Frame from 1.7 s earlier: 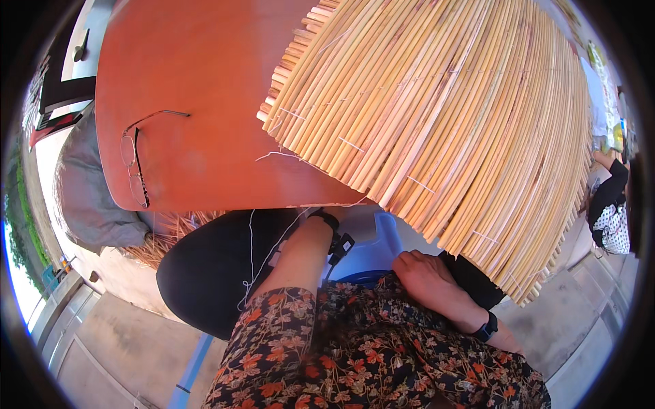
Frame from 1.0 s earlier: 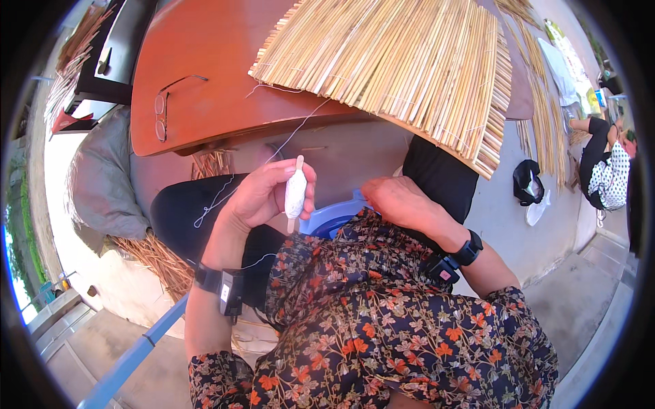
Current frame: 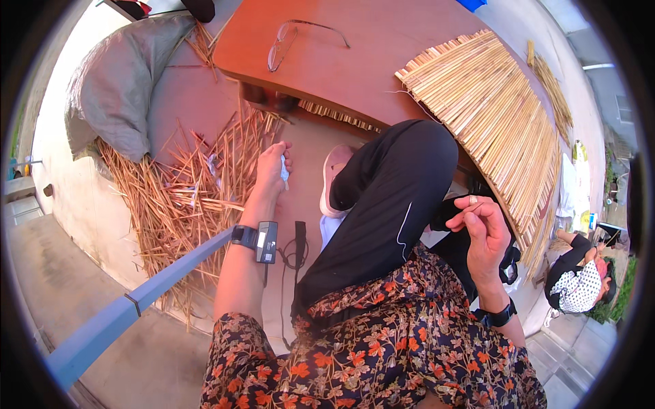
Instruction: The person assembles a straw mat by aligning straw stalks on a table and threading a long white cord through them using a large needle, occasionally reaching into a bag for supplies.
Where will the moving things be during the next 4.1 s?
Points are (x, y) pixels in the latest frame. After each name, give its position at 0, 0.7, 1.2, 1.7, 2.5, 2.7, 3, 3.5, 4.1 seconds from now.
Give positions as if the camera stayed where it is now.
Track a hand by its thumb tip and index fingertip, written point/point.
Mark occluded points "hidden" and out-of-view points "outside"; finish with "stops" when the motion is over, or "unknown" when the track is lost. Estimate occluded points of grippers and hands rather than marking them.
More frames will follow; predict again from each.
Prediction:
small spool of white cord: (285, 170) (294, 189) (315, 122) (340, 126) (376, 132) (384, 133) (400, 131) (395, 121) hidden
black bag: (510, 264) (510, 264) (510, 264) (510, 264) (510, 264) (510, 264) (510, 264) (510, 264) (502, 275)
long white cord: hidden hidden (412, 137) (420, 152) hidden hidden hidden hidden hidden
left hand: (284, 138)/(290, 142) (311, 147)/(316, 150) (342, 91)/(339, 94) (395, 128)/(401, 117) (405, 98)/(384, 105) (403, 120)/(390, 134) (409, 119)/(403, 133) (400, 114)/(394, 130) (387, 117)/(381, 130)
right hand: (468, 216)/(464, 214) (447, 242)/(445, 240) (427, 158)/(426, 157) (433, 174)/(429, 172) (475, 266)/(473, 265) (481, 273)/(479, 272) stops

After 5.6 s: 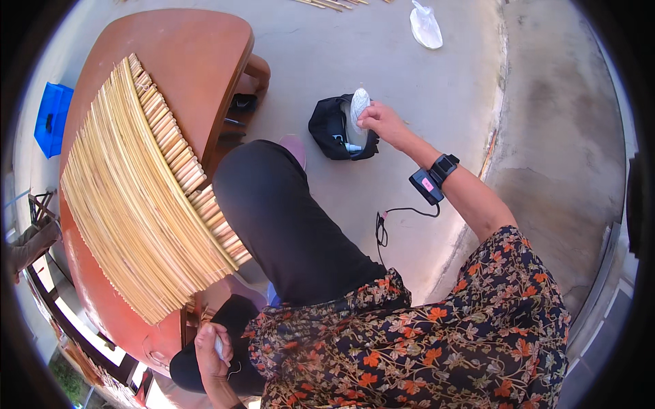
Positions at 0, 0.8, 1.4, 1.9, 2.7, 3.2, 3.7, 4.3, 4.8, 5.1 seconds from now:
small spool of white cord: (220, 348) (253, 345) (246, 354) (233, 348) (219, 348) (226, 359) (238, 335) (243, 321) (232, 328) (235, 327)
large spool of white cord: (360, 110) (222, 392) (211, 382) (210, 383) (216, 381) (211, 370) (378, 104) (357, 124) (360, 123) (355, 128)
left hand: (209, 326)/(221, 333) (273, 285)/(284, 268) (242, 297)/(265, 301) (217, 286)/(250, 283) (242, 290)/(246, 286) (236, 297)/(242, 304) (236, 298)/(239, 304) (243, 301)/(247, 305) (230, 306)/(235, 313) (233, 305)/(237, 312)
right hand: (361, 124)/(361, 124) (307, 271)/(308, 270) (270, 295)/(269, 295) (267, 287)/(262, 291) (277, 290)/(275, 294) (274, 284)/(274, 282) (385, 91)/(382, 87) (355, 130)/(356, 131) (359, 134)/(361, 135) (367, 131)/(368, 131)

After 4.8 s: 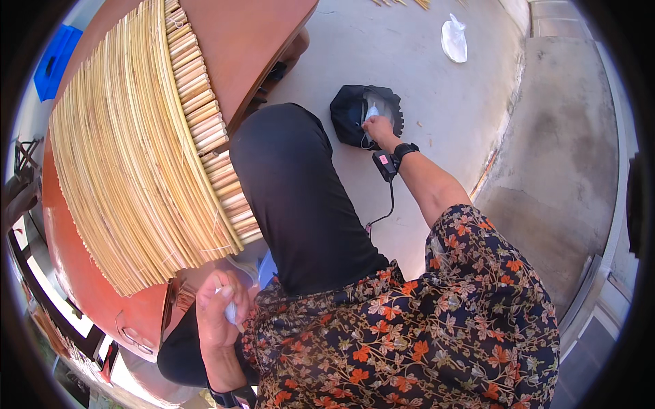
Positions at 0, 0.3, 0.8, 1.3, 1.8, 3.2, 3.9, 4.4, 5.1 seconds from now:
small spool of white cord: (230, 311) (234, 309) (225, 302) (209, 321) (214, 361) hidden (123, 316) stops
left hand: (228, 285)/(230, 293) (231, 284)/(231, 292) (223, 279)/(226, 286) (218, 287)/(222, 297) (208, 307)/(216, 310) (138, 295)/(119, 284) (193, 273)/(185, 277) (198, 245)/(180, 235) (188, 236)/(168, 214)
right hand: (364, 124)/(365, 126) (373, 123)/(373, 123) (375, 123)/(376, 125) (375, 117)/(377, 115) (256, 192)/(253, 182) (254, 286)/(254, 282) (172, 85)/(178, 91) (205, 82)/(213, 88) (194, 131)/(202, 138)

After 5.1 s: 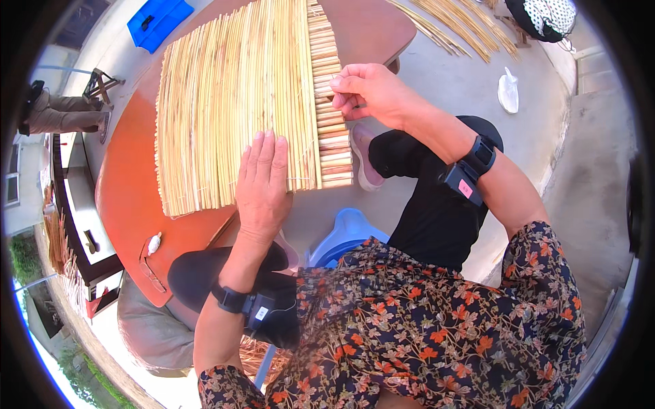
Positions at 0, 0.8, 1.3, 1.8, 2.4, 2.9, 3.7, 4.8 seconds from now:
straw mat: (251, 107) (130, 76) (222, 100) (245, 126) (244, 132) stops
long white cord: hidden (213, 171) (313, 106) (367, 227) (250, 102) (230, 106) (254, 162) (258, 162)
left hand: (283, 175)/(282, 138) (104, 150)/(110, 145) (231, 198)/(207, 161) (280, 220)/(277, 186) (225, 141)/(239, 141) (189, 141)/(191, 142) (228, 127)/(227, 128) (226, 132)/(230, 138)
right hand: (335, 80)/(338, 89) (188, 80)/(185, 88) (375, 130)/(377, 140) (401, 289)/(407, 275) (281, 41)/(289, 52) (283, 45)/(289, 58) (229, 104)/(230, 108) (244, 62)/(246, 70)

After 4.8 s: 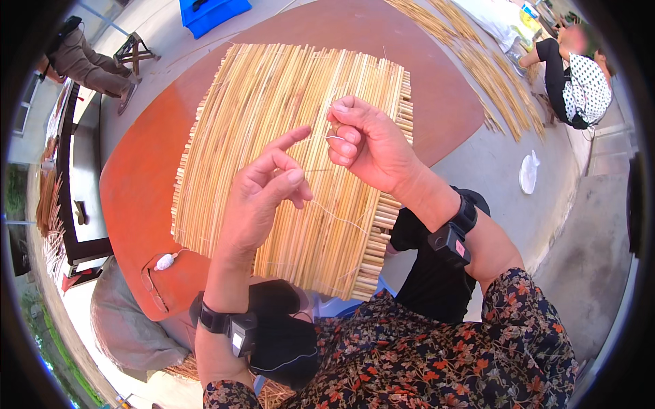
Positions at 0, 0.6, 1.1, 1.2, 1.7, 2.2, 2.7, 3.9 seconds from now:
long white cord: (333, 215) (353, 219) (346, 216) (346, 216) (341, 212) (332, 209) (333, 243) (315, 217)
large metal needle: (315, 171) (352, 209) (344, 200) (342, 204) (327, 198) (310, 191) (293, 184) hidden
left hand: (302, 174)/(303, 180) (331, 195)/(329, 203) (326, 194)/(321, 201) (323, 199)/(319, 207) (314, 203)/(310, 210) (306, 203)/(304, 212) (274, 178)/(266, 185) (300, 175)/(280, 143)
right hand: (339, 106)/(337, 114) (351, 114)/(346, 125) (344, 126)/(338, 134) (348, 123)/(341, 131) (361, 125)/(356, 130) (355, 143)/(355, 145) (443, 378)/(431, 370) (299, 146)/(299, 153)

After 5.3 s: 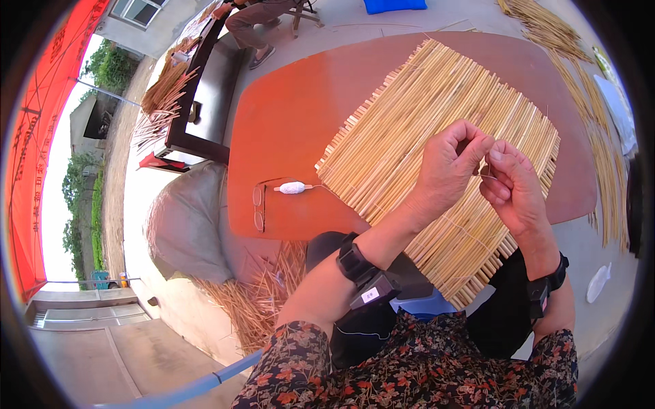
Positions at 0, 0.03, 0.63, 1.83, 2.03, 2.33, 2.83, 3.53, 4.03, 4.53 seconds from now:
long white cord: (463, 227) (461, 226) (471, 211) (477, 208) stops
large metal needle: (484, 176) (483, 175) (465, 173) (479, 152) (481, 153) stops
left hand: (489, 138)/(483, 146) (488, 136)/(482, 145) (462, 134)/(460, 139) (476, 161)/(476, 157) (476, 162)/(476, 159) (476, 167)/(476, 160) stops
right hand: (495, 150)/(496, 158) (494, 149)/(495, 157) (482, 153)/(479, 156) (491, 167)/(498, 165) stops

